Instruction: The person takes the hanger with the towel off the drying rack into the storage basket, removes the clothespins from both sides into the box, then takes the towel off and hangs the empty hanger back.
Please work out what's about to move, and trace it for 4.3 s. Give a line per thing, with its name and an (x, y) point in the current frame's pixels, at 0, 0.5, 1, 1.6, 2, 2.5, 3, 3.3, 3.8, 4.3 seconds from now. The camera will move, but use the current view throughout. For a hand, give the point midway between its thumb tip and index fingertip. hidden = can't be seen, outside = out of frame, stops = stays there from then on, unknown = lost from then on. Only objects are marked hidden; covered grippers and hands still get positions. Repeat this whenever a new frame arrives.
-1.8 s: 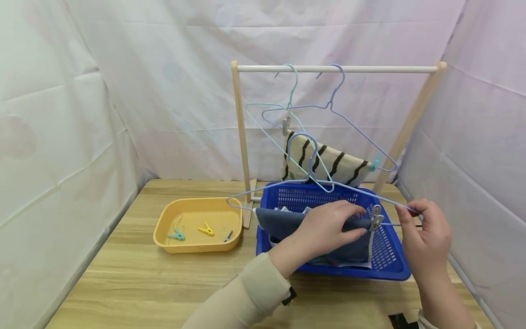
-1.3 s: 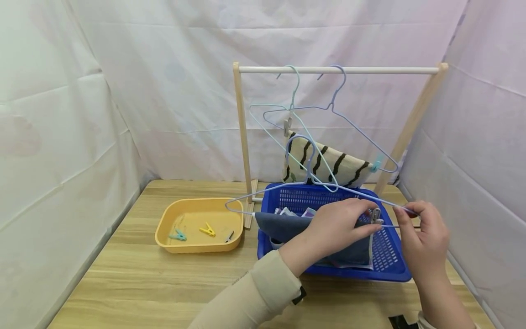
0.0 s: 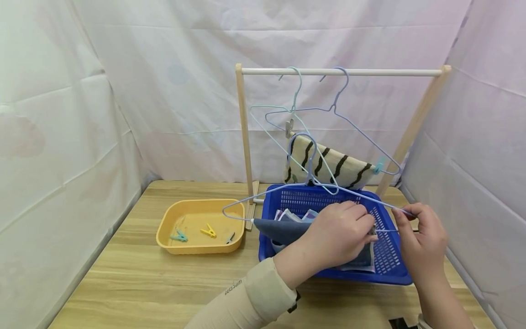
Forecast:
blue wire hanger: (315, 192) (315, 192) (324, 187) (330, 186) (332, 185) stops
dark blue rabbit towel: (302, 234) (301, 234) (316, 240) (333, 241) (326, 239) (323, 237) stops
gray clothespin: (372, 230) (374, 234) (359, 228) (341, 220) (315, 213) (277, 208) (245, 207) (230, 205) (212, 212) (203, 217)
left hand: (377, 232) (378, 235) (373, 228) (342, 220) (314, 216) (276, 212) (242, 211) (227, 211) (209, 218) (202, 223)
right hand: (402, 210) (403, 210) (410, 212) (417, 212) (419, 213) stops

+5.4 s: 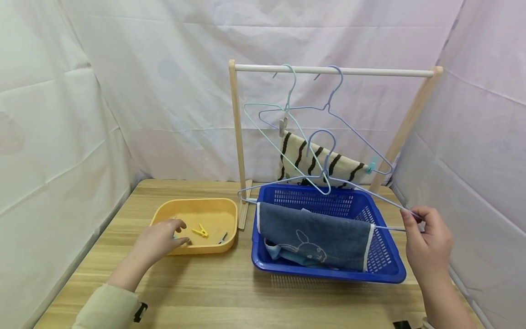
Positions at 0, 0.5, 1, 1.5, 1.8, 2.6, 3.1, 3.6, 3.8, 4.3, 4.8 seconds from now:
blue wire hanger: (327, 186) (327, 185) (327, 182) (327, 180) (328, 179) (326, 179) (331, 174) (338, 169) (339, 169) (345, 170) (356, 168)
dark blue rabbit towel: (314, 235) (315, 235) (315, 233) (317, 232) (318, 230) (321, 229) (324, 228) (326, 227) (325, 227) (323, 226) (320, 224)
left hand: (185, 238) (194, 234) (213, 227) (232, 217) (244, 212) (265, 208) (268, 203) (268, 200) (267, 201) (265, 203) (263, 205)
right hand: (411, 213) (412, 212) (413, 212) (414, 210) (413, 210) (411, 212) (414, 210) (417, 211) (419, 210) (428, 210) (437, 213)

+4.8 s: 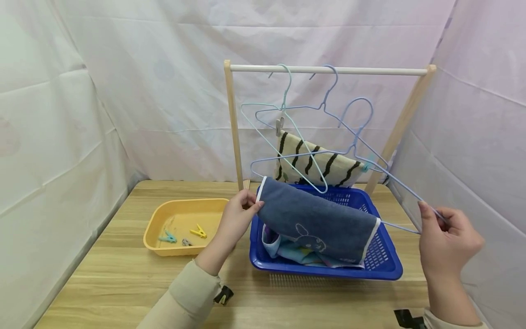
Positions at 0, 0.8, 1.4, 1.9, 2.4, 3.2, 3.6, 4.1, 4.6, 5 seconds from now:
blue wire hanger: (352, 166) (366, 165) (373, 166) (368, 165) (356, 174) (353, 173) (356, 169) (365, 164) (375, 163) (382, 164)
dark blue rabbit towel: (316, 222) (312, 218) (310, 219) (312, 217) (306, 224) (310, 228) (315, 226) (315, 219) (306, 211) (308, 210)
left hand: (260, 204) (256, 207) (254, 212) (259, 209) (263, 194) (268, 205) (274, 210) (271, 212) (264, 212) (263, 212)
right hand: (432, 210) (444, 211) (454, 214) (452, 218) (443, 221) (438, 219) (436, 216) (443, 215) (453, 217) (462, 218)

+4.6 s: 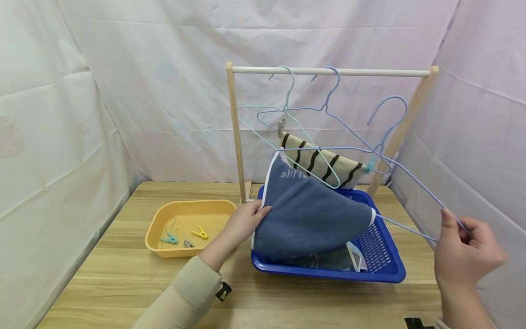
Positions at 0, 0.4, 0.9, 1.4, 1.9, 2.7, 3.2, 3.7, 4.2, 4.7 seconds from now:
blue wire hanger: (377, 164) (384, 166) (392, 165) (406, 155) (416, 152) (427, 143) (399, 130) (369, 122) (342, 116) (321, 113)
dark blue rabbit towel: (308, 213) (310, 211) (310, 208) (310, 204) (293, 237) stops
left hand: (265, 214) (265, 213) (264, 213) (264, 217) (266, 215) (257, 207) (256, 204) (259, 200) stops
right hand: (456, 219) (466, 220) (477, 223) (484, 221) (488, 225) (486, 221) (451, 202) (419, 188) (393, 174) (375, 162)

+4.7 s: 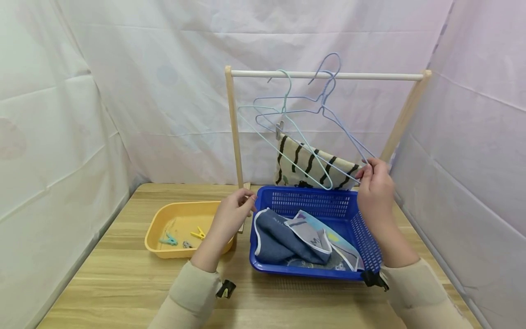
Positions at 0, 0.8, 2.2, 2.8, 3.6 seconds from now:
blue wire hanger: (318, 115) (304, 121) (304, 127) stops
right hand: (370, 163) (355, 160) (349, 170) (363, 162) (374, 151)

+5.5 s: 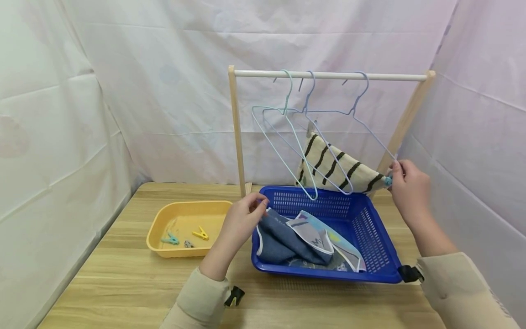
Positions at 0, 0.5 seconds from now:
blue wire hanger: (349, 128) (363, 123)
gray clothespin: (311, 127) (322, 122)
right hand: (396, 164) (410, 163)

